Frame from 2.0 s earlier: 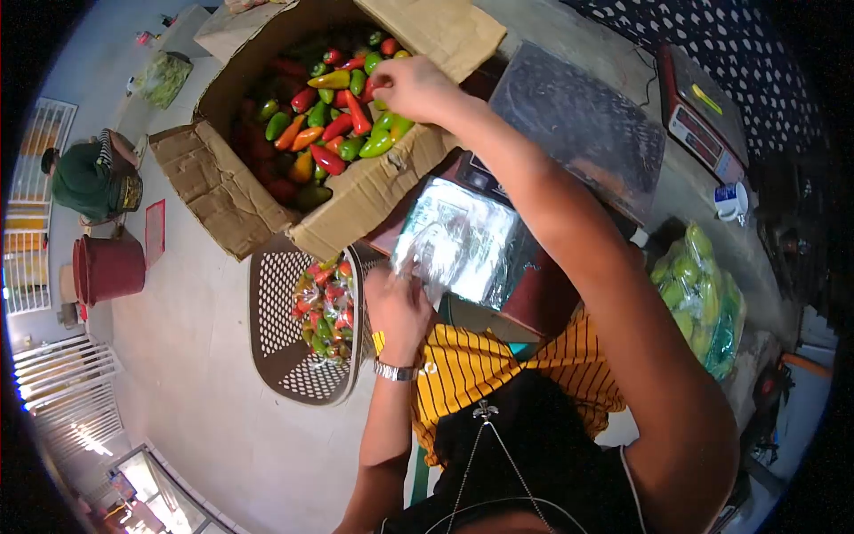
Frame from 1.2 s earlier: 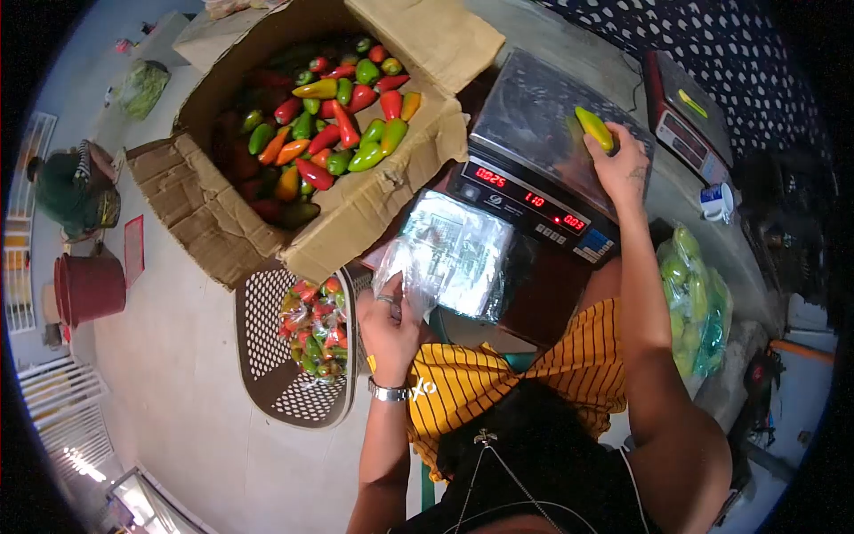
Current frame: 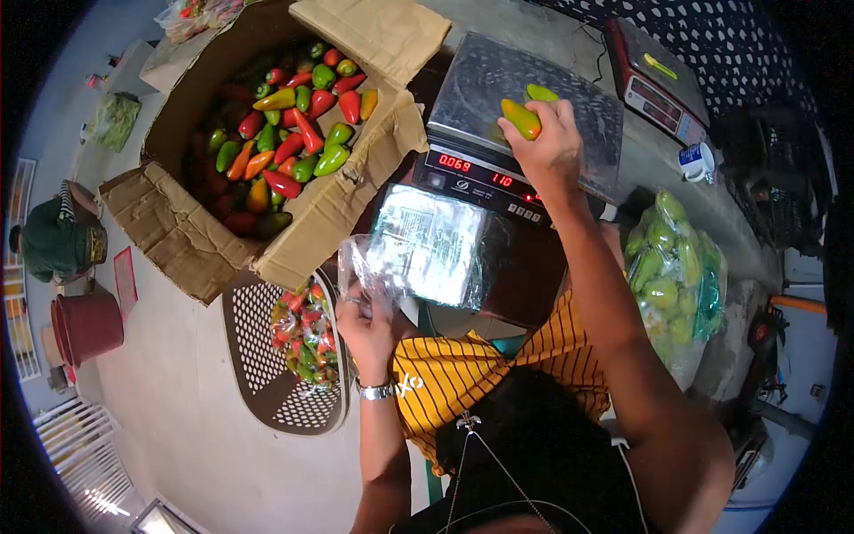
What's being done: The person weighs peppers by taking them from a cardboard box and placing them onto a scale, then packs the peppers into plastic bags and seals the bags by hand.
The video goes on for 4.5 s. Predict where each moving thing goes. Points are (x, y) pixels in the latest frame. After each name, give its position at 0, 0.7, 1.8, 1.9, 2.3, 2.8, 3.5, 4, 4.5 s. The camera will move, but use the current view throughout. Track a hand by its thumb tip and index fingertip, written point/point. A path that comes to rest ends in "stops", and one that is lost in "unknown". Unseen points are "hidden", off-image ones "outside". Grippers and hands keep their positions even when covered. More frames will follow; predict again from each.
light green pepper: (331, 160) hidden (579, 141) stops
long red pepper: (308, 132) (308, 132) (308, 132) (308, 132) (289, 119) (534, 186) (578, 111) (576, 116) (569, 113)
right hand: (506, 123)/(529, 104) (337, 170)/(327, 155) (570, 130)/(602, 115) (501, 99)/(529, 80) (303, 141)/(294, 129) (558, 175)/(523, 169) (585, 122)/(589, 107) (631, 131)/(634, 118) (567, 160)/(569, 98)

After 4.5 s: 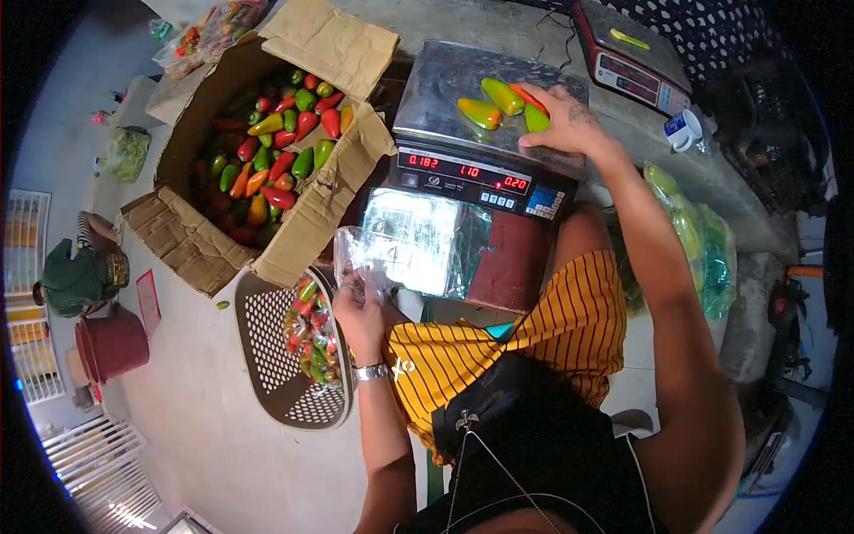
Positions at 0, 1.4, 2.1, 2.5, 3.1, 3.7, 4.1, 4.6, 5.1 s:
clear plastic bag: (360, 260) (494, 235) (476, 266) (483, 280) (507, 292) (486, 242) (439, 339) (477, 312) (485, 332)
yellow-green pepper: (503, 96) (503, 96) (498, 223) (490, 235) hidden hidden hidden hidden hidden
yellow-orange pepper: (479, 113) (479, 113) (484, 245) hidden hidden hidden hidden hidden hidden
light green pepper: (536, 119) (497, 264) (492, 277) (489, 285) hidden hidden hidden hidden hidden
long red pepper: (528, 97) hidden (482, 288) (483, 295) (508, 319) (463, 286) (473, 302) (484, 320) (495, 339)
left hand: (371, 281)/(365, 274) (492, 256)/(478, 204) (478, 260)/(442, 203) (474, 258)/(439, 208) (453, 254)/(406, 258) (478, 255)/(402, 172) (503, 321)/(496, 301) (507, 326)/(505, 317) (461, 323)/(464, 342)
right hand: (529, 142)/(522, 83) (509, 217)/(509, 199) (509, 217)/(469, 219) (473, 270)/(490, 209) (581, 222)/(599, 204) (481, 234)/(468, 207) (463, 293)/(451, 283) (483, 320)/(464, 320) (630, 162)/(618, 178)

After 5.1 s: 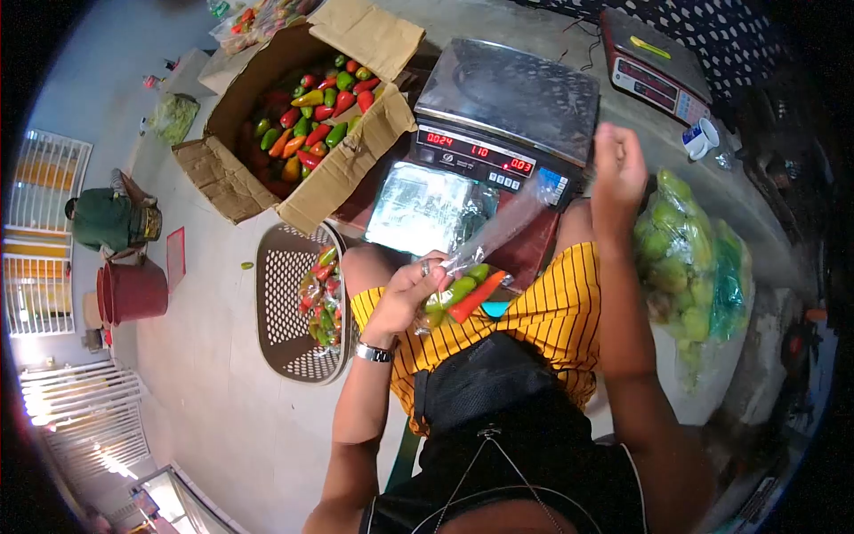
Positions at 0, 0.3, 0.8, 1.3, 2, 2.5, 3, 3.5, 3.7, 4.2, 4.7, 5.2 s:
clear plastic bag: (464, 283) (443, 299) (448, 272) (484, 177) (474, 228) (489, 248) (508, 234) (524, 191) (504, 242) (521, 194) (496, 227) (514, 237)
long red pepper: (476, 296) (448, 307) (459, 237) (470, 148) (489, 232) (496, 266) (519, 248) (526, 161) (524, 241) (522, 164) (495, 249) (521, 221)
left hand: (442, 269)/(444, 291) (453, 272)/(457, 279) (437, 281)/(430, 283) (452, 173)/(460, 169) (442, 191)/(445, 191) (461, 213)/(463, 214) (473, 210)/(478, 214) (498, 199)/(498, 195) (469, 208)/(473, 204) (497, 197)/(497, 200) (469, 207)/(466, 205) (467, 243)/(465, 241)
right hand: (599, 125)/(592, 143) (452, 296)/(457, 263) (517, 231)/(534, 236) (468, 284)/(469, 302) (523, 195)/(515, 208) (542, 203)/(533, 216) (540, 194)/(528, 202) (492, 264)/(487, 257) (532, 223)/(522, 218) (501, 244)/(502, 251) (501, 220)/(506, 226) (515, 250)/(510, 237)

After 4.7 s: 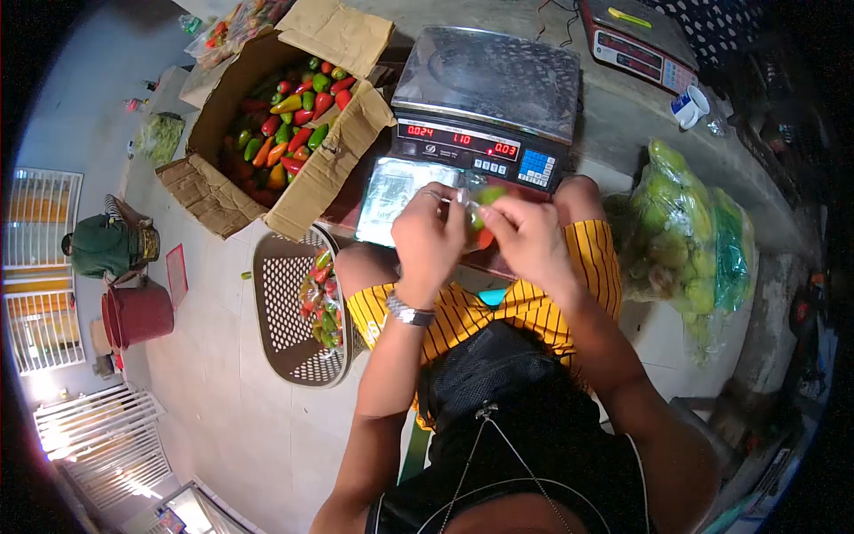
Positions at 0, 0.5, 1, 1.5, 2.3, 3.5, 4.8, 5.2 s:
clear plastic bag: (480, 216) (500, 225) (463, 310) (477, 280) (483, 255) (479, 274) (493, 211) (489, 213)
long red pepper: (482, 239) (505, 208) (456, 349) (487, 303) (494, 271) (490, 297) (479, 206) (472, 209)
left hand: (451, 198)/(448, 196) (450, 235)/(448, 234) (433, 272)/(439, 271) (461, 242)/(458, 231) (466, 232)/(464, 227) (462, 234)/(465, 226) (474, 230)/(474, 228) (477, 228)/(481, 228)
right hand: (484, 209)/(490, 214) (502, 238)/(497, 225) (488, 259)/(483, 247) (483, 252)/(485, 243) (493, 231)/(493, 224) (485, 245)/(475, 229) (489, 241)/(494, 232) (490, 238)/(495, 233)

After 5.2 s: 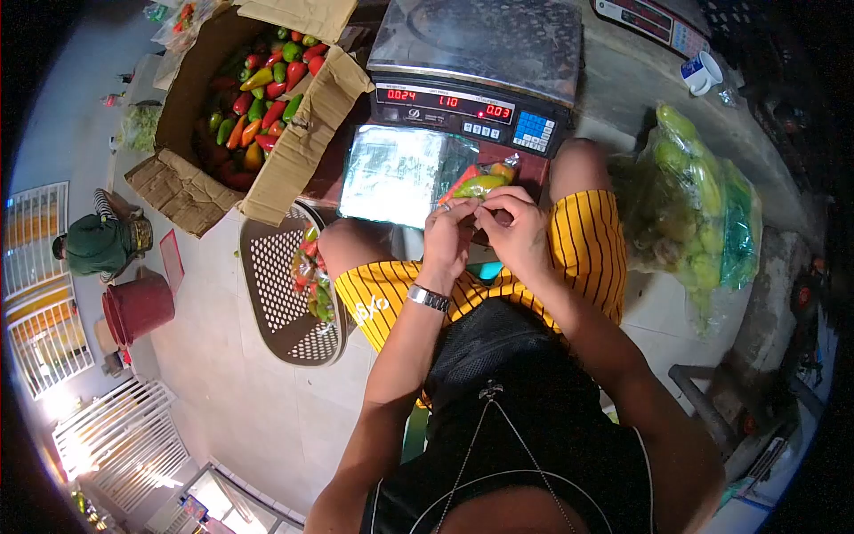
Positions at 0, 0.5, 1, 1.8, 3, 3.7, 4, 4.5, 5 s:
clear plastic bag: (480, 184) (470, 186) (465, 195) (283, 283) (306, 303) stops
long red pepper: (462, 180) (453, 183) (383, 217) (290, 269) (297, 302) stops
clear plastic bag: hidden hidden hidden hidden (428, 174) (429, 184) (423, 182) (453, 184) (483, 190)
left hand: (468, 201)/(472, 200) (466, 201)/(470, 206) (462, 207)/(470, 206) (270, 290)/(278, 290) (420, 202)/(411, 201) (407, 201)/(407, 204) (400, 204)/(400, 206) (420, 214)/(414, 208) (482, 221)/(453, 190)
right hand: (482, 213)/(488, 207) (481, 204)/(487, 197) (476, 208)/(471, 199) (462, 193)/(459, 186) (417, 184)/(415, 180) (457, 195)/(457, 185) (443, 170)/(447, 166) (479, 184)/(490, 150) (531, 200)/(529, 193)

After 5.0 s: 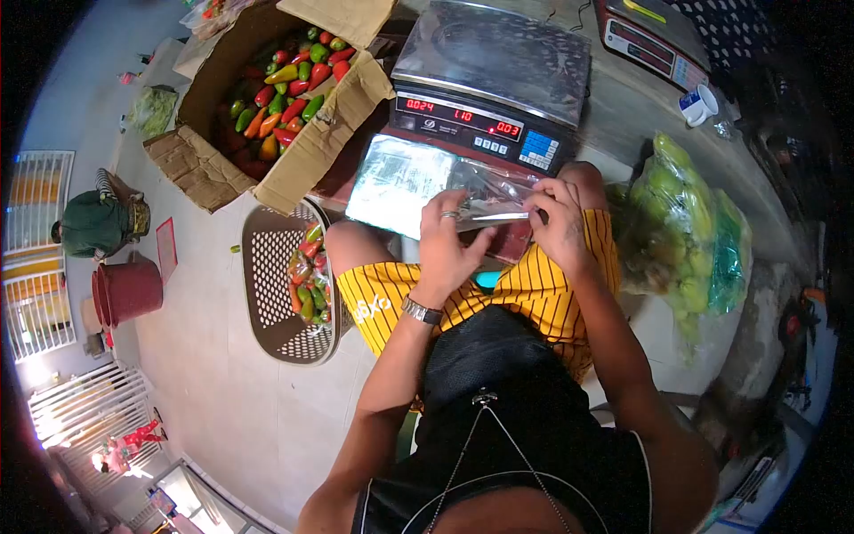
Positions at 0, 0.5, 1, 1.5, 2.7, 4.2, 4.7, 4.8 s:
clear plastic bag: (491, 198) (500, 201) (486, 207) (510, 190) (495, 199) (462, 226) (456, 232) (462, 237)
left hand: (488, 226)/(464, 193) (504, 229)/(496, 224) (444, 189)/(446, 191) (507, 190)/(514, 181) (375, 192)/(375, 181) (428, 211)/(420, 213) (401, 213)/(401, 217) (416, 222)/(414, 222)
right hand: (533, 212)/(532, 205) (540, 209)/(541, 203) (540, 203)/(540, 196) (527, 197)/(493, 126) (459, 131)/(451, 124) (476, 210)/(475, 202) (499, 216)/(503, 210) (492, 213)/(502, 203)

